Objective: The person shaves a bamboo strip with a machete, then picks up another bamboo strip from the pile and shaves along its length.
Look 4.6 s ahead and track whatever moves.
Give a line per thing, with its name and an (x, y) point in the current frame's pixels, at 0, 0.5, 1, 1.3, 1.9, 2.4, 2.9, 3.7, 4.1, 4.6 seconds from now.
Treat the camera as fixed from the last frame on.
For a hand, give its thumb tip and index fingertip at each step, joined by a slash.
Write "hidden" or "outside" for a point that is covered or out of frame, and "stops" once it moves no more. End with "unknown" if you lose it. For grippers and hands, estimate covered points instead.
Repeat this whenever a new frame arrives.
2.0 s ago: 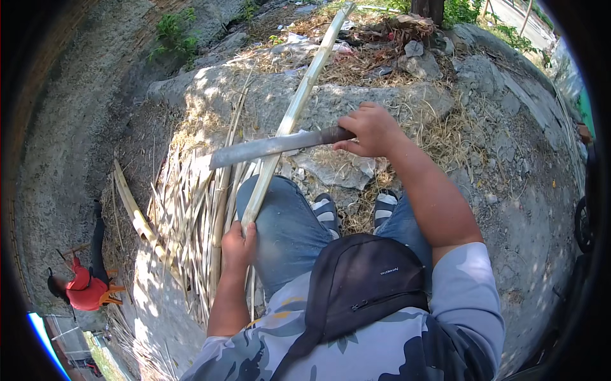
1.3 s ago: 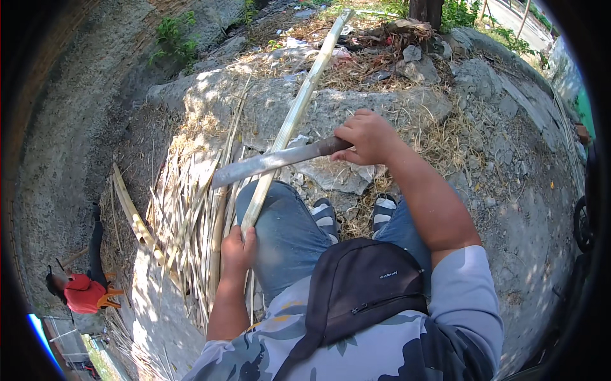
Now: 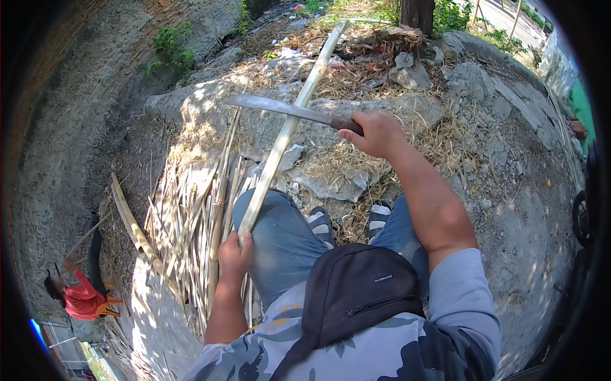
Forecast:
machete with brown handle: (301, 112) (295, 126) (307, 104) (288, 148) (292, 140) (284, 144) (317, 102) (301, 110) (281, 151) (292, 122)
right hand: (341, 135)/(358, 129) (338, 147)/(354, 133) (344, 128)/(362, 126) (330, 159)/(346, 145) (338, 151)/(355, 139) (331, 157)/(346, 141) (352, 123)/(372, 124) (340, 136)/(359, 128) (330, 155)/(342, 138) (334, 143)/(352, 133)

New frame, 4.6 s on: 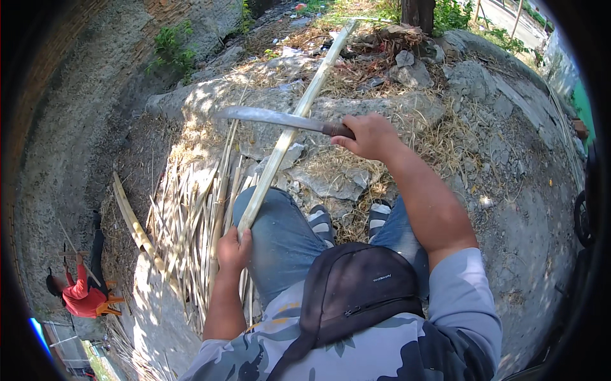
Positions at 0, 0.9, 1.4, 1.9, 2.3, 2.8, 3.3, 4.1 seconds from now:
machete with brown handle: (291, 121) (306, 104) (293, 125) (313, 101) (285, 154) (285, 154) (330, 85) (327, 90)
right hand: (333, 142)/(352, 131) (346, 125)/(365, 125) (338, 143)/(352, 130) (348, 125)/(366, 126) (328, 163)/(342, 148) (328, 163)/(342, 148) (362, 115)/(379, 121) (358, 121)/(376, 117)

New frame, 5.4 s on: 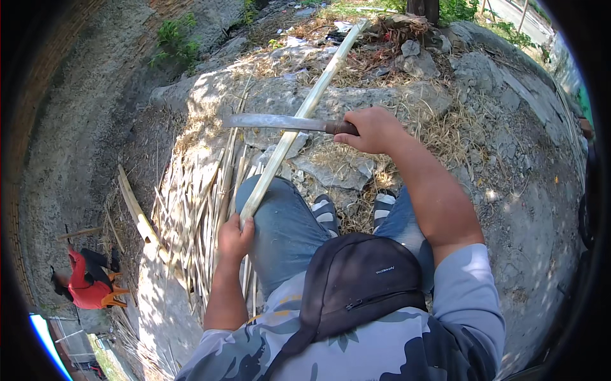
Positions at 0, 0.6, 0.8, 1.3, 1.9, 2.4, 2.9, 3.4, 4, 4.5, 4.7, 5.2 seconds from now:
machete with brown handle: (294, 123) (324, 83) (297, 124) (299, 114) (331, 72) (277, 160) (336, 80) (286, 141) (322, 89) (283, 145) (285, 146) (292, 138)
right hand: (338, 137)/(356, 129) (353, 111)/(372, 110) (336, 138)/(355, 129) (341, 132)/(360, 124) (355, 111)/(373, 110) (321, 161)/(335, 144) (362, 107)/(379, 112) (332, 150)/(348, 138) (353, 115)/(368, 112) (328, 151)/(344, 138) (330, 153)/(344, 139) (343, 142)/(357, 129)

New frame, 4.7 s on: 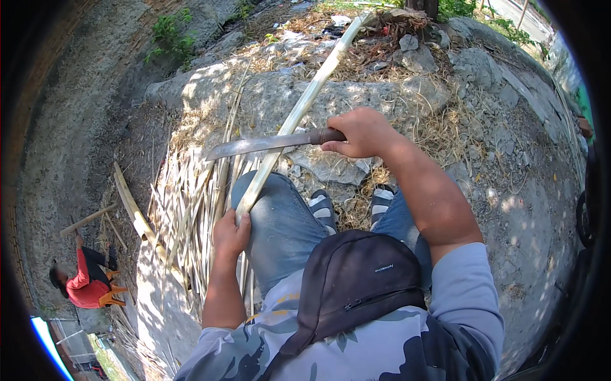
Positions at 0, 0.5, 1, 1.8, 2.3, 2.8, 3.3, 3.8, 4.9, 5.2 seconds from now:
machete with brown handle: (281, 142) (287, 133) (308, 99) (314, 94) (285, 131) (308, 104) (285, 134) (299, 112) stops
right hand: (326, 149)/(340, 134) (340, 137)/(354, 124) (346, 117)/(365, 112) (349, 119)/(368, 112) (341, 141)/(348, 128) (363, 123)/(363, 116) (350, 135)/(349, 128) (361, 127)/(360, 118) (354, 132)/(357, 124) (351, 133)/(357, 124)

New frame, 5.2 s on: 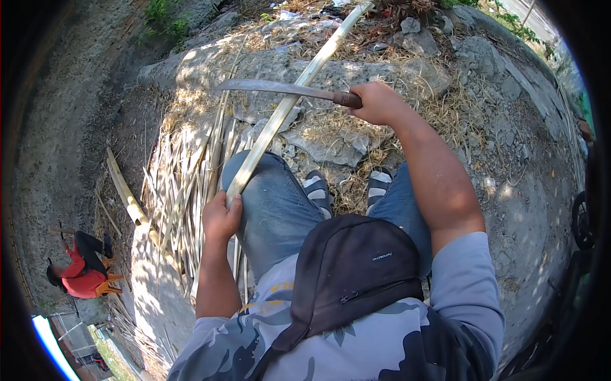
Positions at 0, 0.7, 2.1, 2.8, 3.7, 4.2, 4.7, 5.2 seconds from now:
machete with brown handle: (294, 90) (292, 89) (288, 89) (329, 62) (302, 85) (358, 43) (274, 148) (370, 22)
long pale bamboo strip: (284, 110) (280, 110) (273, 114) (292, 128) (282, 142) (284, 139) (277, 133) (293, 128)
left hand: (238, 195)/(228, 204) (237, 195)/(227, 203) (237, 196)/(227, 205) (239, 217)/(228, 227) (233, 245)/(224, 247) (229, 245)/(225, 242) (231, 246)/(229, 243) (234, 238)/(231, 237)
right hand: (350, 112)/(356, 103) (351, 111)/(354, 103) (348, 105)/(349, 94) (379, 95)/(379, 89) (366, 104)/(365, 97) (395, 84)/(398, 80) (339, 118)/(334, 111) (403, 79)/(407, 75)

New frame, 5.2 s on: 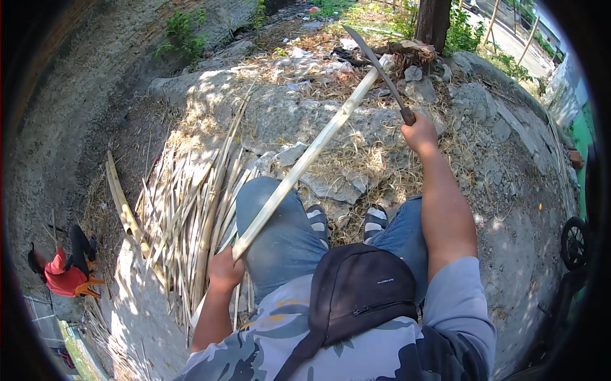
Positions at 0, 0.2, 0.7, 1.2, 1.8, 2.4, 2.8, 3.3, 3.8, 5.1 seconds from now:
machete with brown handle: (382, 72) (374, 71) (300, 166) (362, 79) (355, 99) (305, 152) (431, 101) (382, 64) (308, 117) (399, 91)
long pale bamboo strip: (304, 162) (294, 160) (282, 189) (288, 166) (270, 195) (268, 190) (246, 203) (270, 177) (275, 184) (216, 208)
left hand: (236, 258)/(234, 257) (231, 262)/(230, 259) (226, 267)/(220, 260) (231, 268)/(228, 264) (215, 279)/(212, 275) (219, 278)/(216, 279) (202, 297)/(198, 297) (218, 269)/(216, 271) (228, 277)/(225, 280) (207, 266)/(200, 266)
right hand: (405, 125)/(409, 122) (401, 123)/(405, 118) (365, 155)/(361, 150) (393, 132)/(392, 127) (392, 138)/(392, 133) (364, 156)/(363, 149) (414, 131)/(416, 134) (396, 121)/(400, 117) (367, 144)/(367, 136) (396, 116)/(401, 118)

